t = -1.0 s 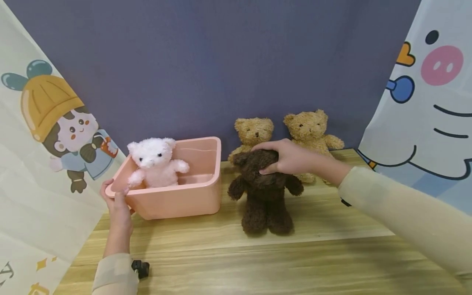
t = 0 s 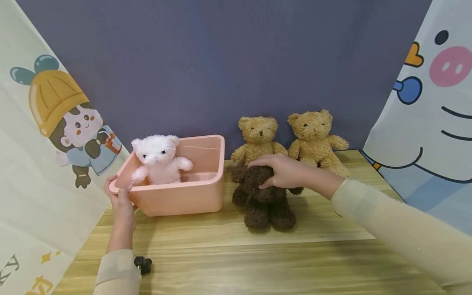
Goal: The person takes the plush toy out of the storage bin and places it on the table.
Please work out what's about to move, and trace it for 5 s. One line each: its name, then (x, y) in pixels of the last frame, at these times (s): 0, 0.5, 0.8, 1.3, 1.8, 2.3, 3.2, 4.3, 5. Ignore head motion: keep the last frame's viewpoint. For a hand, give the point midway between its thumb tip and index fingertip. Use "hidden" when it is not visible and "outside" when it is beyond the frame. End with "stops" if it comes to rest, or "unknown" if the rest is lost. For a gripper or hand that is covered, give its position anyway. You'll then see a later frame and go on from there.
dark brown teddy bear: (265, 195) (269, 189) (267, 188) (267, 187) (267, 184) (269, 181) (279, 178) stops
right hand: (256, 177) (262, 159) (262, 158) (265, 159) (265, 151) (258, 142) (207, 129) (152, 144) (154, 147)

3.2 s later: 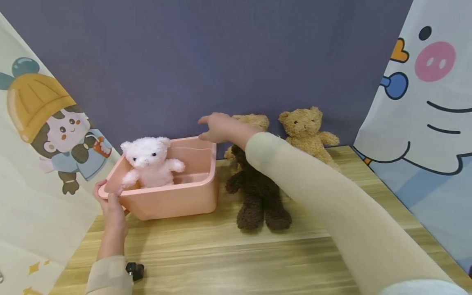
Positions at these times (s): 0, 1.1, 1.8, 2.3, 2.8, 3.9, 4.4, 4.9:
white and pink plush toy: (151, 165) (151, 165) (151, 165) (145, 171) (142, 175) (148, 170) (147, 163) (145, 147)
right hand: (198, 130) (141, 147) (143, 149) (143, 163) (141, 165) (135, 156) (134, 143) (149, 118)

